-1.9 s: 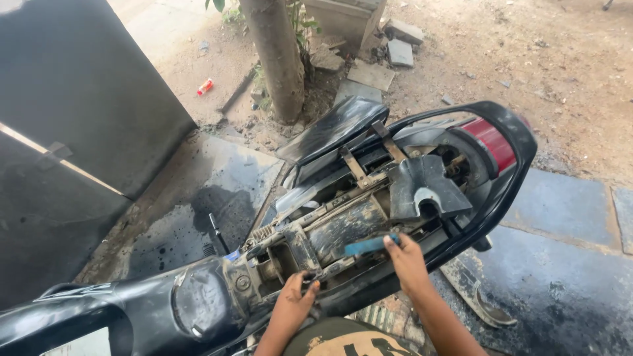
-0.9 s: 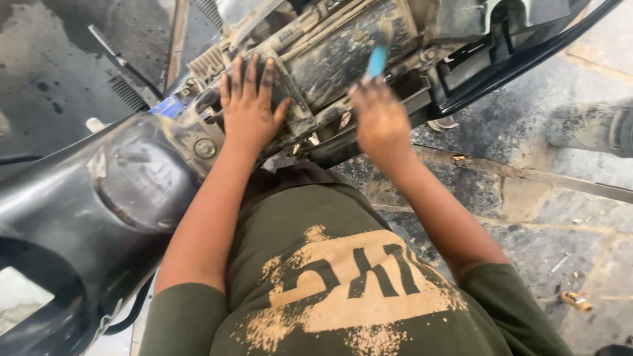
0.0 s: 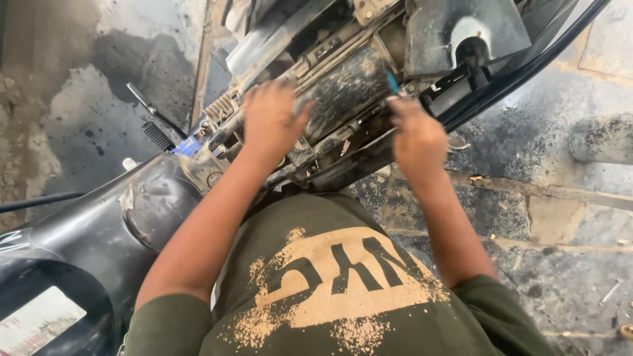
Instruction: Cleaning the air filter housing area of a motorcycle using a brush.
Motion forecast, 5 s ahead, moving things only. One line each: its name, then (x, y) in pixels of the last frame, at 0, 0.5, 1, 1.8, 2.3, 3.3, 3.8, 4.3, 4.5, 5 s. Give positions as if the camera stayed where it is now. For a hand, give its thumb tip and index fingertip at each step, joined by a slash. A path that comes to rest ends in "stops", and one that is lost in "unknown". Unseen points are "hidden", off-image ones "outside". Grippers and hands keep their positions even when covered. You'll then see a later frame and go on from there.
blue-handled flat brush: (394, 85) (467, 164) (495, 138) (468, 96) (383, 64) (460, 59) (434, 52) (410, 44) (400, 42) (465, 17)
black plastic cover with notch: (463, 32) (422, 48) (374, 67) (247, 135) (250, 142) (236, 147) stops
right hand: (398, 119)/(392, 101) (487, 187)/(486, 172) (530, 162)/(522, 147) (463, 96)/(465, 80) (374, 90)/(374, 72) (466, 71)/(456, 59) (455, 43)/(463, 36) (434, 57)/(434, 53) (407, 65)/(405, 45) (508, 12)/(514, 14)

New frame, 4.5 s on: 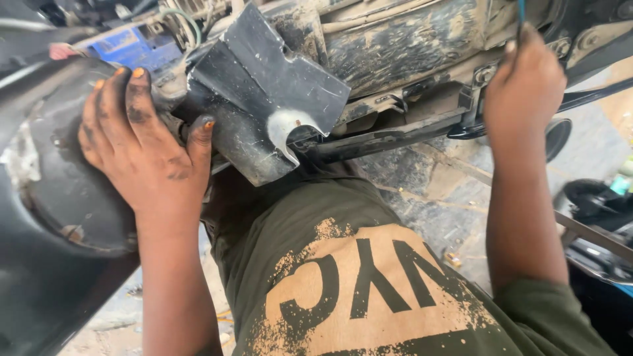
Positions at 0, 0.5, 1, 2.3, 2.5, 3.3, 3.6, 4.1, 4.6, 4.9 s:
blue-handled flat brush: (521, 20) (561, 6) (532, 9) (519, 45) (547, 40) (544, 28) (543, 23) (528, 43) hidden hidden
left hand: (208, 122)/(139, 82) (135, 240)/(68, 242) outside unknown
right hand: (511, 54)/(525, 27) (604, 23)/(604, 28) (585, 8)/(562, 27) (494, 59)/(494, 77) (508, 62)/(509, 71) (519, 68)/(520, 69) (508, 64)/(511, 63) (511, 57)/(532, 49) (494, 49)/(545, 18) (506, 60)/(548, 35)

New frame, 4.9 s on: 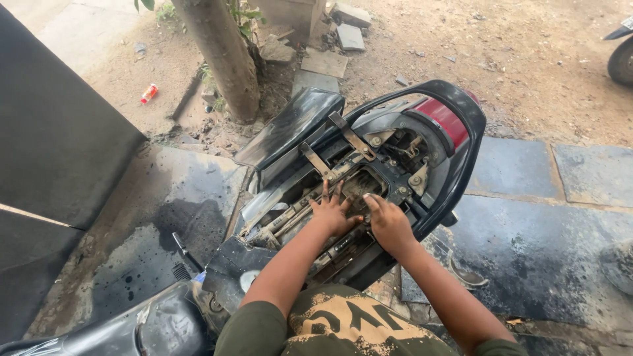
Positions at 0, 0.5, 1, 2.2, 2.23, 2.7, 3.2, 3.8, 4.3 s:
left hand: (361, 218)/(353, 193) (359, 218)/(352, 192) (356, 219)/(350, 195) (360, 221)/(350, 195) (360, 221)/(351, 195) (358, 222)/(352, 196) (358, 220)/(351, 194) (358, 221)/(349, 193) (354, 236)/(344, 201)
right hand: (370, 213)/(364, 196) (370, 209)/(361, 193) (355, 215)/(354, 201) (365, 205)/(362, 192) (367, 205)/(364, 192) (356, 199)/(352, 185) (356, 198)/(353, 187) (351, 194)/(349, 181) (349, 203)/(344, 192)

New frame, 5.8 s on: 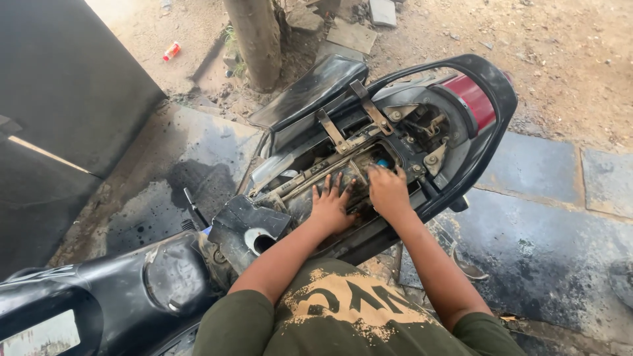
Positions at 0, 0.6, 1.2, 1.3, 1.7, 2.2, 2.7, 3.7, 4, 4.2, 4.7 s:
blue-handled flat brush: (382, 164) (373, 175) (383, 168) hidden hidden hidden hidden (398, 163) (404, 163) (400, 166) (402, 169)
right hand: (375, 182)/(372, 167) (377, 179)/(370, 165) (375, 183)/(373, 170) (374, 178)/(375, 169) (375, 174)/(376, 166) (373, 179)/(371, 167) (380, 181)/(378, 171) (417, 155)/(425, 148) (425, 153)/(434, 146) (417, 155)/(425, 150) (415, 164)/(426, 157)

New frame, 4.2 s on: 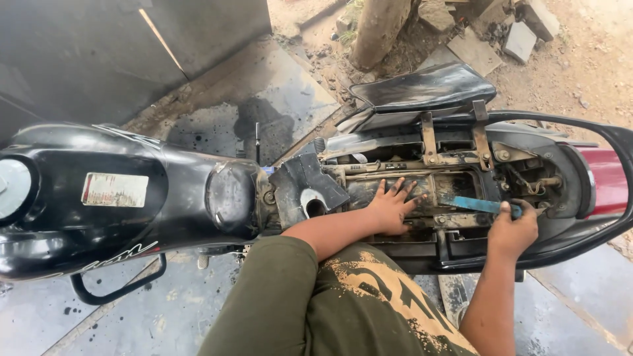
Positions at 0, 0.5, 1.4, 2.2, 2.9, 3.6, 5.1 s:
blue-handled flat brush: (479, 205) (480, 209) (459, 201) (464, 198) (457, 205) (449, 206) (449, 199)
right hand: (504, 203)/(515, 203) (499, 211)/(513, 210) (465, 217)/(470, 209) (460, 219)/(472, 201) (456, 219)/(467, 203) (456, 220)/(461, 210) (440, 209)/(450, 201)

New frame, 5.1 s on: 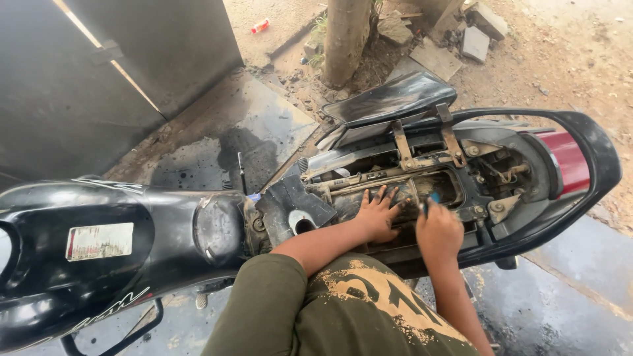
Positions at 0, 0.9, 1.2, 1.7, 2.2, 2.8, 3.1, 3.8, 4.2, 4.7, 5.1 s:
blue-handled flat brush: (432, 201) (436, 199) (438, 205) (451, 189) (441, 197) (441, 197) (441, 197) (439, 207) (439, 195) (433, 211) (456, 234)
left hand: (400, 234)/(408, 199) (397, 233)/(407, 196) (395, 233)/(406, 198) (395, 232)/(407, 196) (396, 234)/(406, 197) (395, 237)/(407, 198) (397, 240)/(407, 201) (392, 245)/(404, 207) (394, 244)/(405, 206) (397, 240)/(410, 204) (402, 220)/(412, 197)
right hand: (426, 211)/(434, 202) (433, 218)/(438, 201) (436, 213)/(440, 201) (444, 209)/(444, 197) (444, 208)/(443, 199) (440, 205)/(440, 196) (439, 207)/(439, 195) (431, 224)/(434, 207) (431, 219)/(433, 200) (453, 230)/(453, 221) (446, 237)/(458, 227)

